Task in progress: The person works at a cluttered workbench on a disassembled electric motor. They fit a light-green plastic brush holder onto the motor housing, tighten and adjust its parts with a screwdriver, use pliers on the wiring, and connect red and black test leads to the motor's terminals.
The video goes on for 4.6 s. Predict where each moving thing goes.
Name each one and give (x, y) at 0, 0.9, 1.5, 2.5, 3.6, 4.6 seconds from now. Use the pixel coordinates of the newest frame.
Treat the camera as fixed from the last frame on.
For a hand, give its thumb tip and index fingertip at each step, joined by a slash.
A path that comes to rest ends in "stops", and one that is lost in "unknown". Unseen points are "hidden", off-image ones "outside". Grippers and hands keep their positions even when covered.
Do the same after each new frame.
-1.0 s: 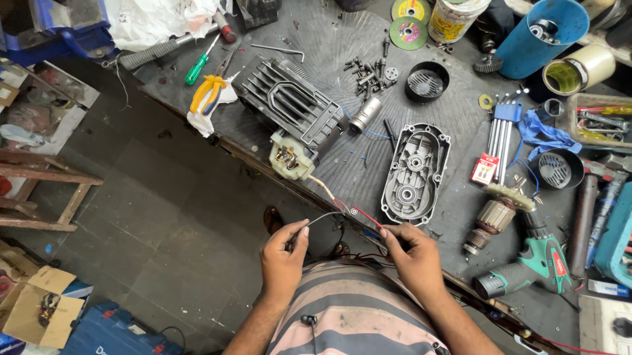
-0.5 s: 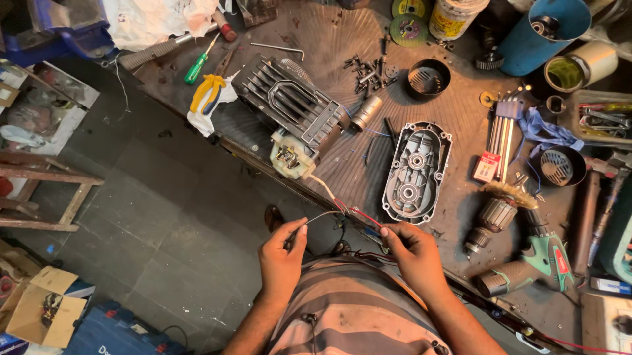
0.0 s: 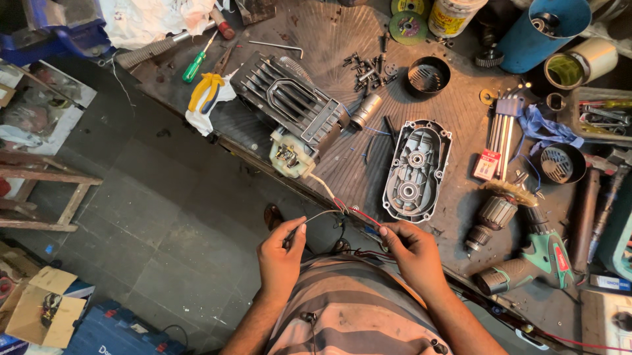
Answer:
black test lead: (297, 229) (297, 229) (272, 211) (243, 152) (244, 189) (243, 185)
left hand: (304, 227)/(303, 220) (303, 228)/(302, 220) (278, 213)/(278, 212) (247, 146)/(243, 151) (246, 184)/(246, 190) (246, 179)/(245, 184)

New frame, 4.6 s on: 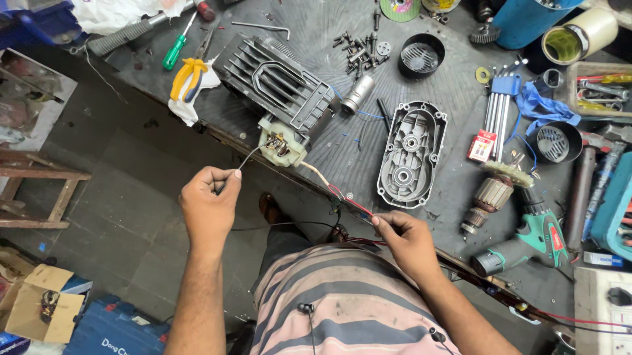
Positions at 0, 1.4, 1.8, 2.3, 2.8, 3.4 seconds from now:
black test lead: (232, 177) (250, 148) (201, 128) (196, 120) (206, 118) (259, 121)
left hand: (235, 170)/(234, 176) (256, 141)/(252, 144) (206, 126)/(203, 134) (198, 113)/(197, 120) (206, 119)/(209, 125) (268, 117)/(260, 120)

